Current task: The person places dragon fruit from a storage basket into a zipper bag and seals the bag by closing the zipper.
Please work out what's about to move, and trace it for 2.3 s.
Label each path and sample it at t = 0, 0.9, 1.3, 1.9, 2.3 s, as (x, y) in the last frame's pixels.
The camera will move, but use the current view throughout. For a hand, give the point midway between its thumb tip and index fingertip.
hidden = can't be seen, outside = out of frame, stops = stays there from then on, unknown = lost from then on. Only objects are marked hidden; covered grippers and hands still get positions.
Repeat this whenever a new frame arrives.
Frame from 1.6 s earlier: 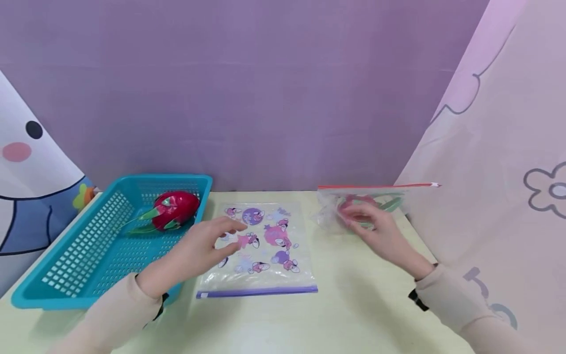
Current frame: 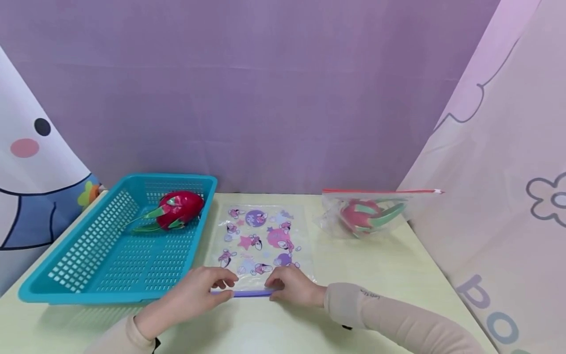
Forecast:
left hand: (235, 289) (235, 291) (240, 281) (267, 267) unknown
right hand: (265, 294) (268, 285) (281, 263) (275, 259) unknown

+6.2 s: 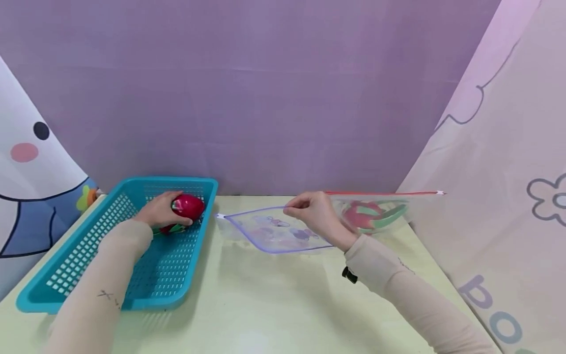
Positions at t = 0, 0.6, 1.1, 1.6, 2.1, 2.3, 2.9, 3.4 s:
red dragon fruit with green leaves: (185, 208) (185, 210) (185, 210) (185, 209) (178, 199) (180, 198) (181, 199) hidden
left hand: (184, 206) (182, 210) (182, 213) (180, 210) (172, 203) stops

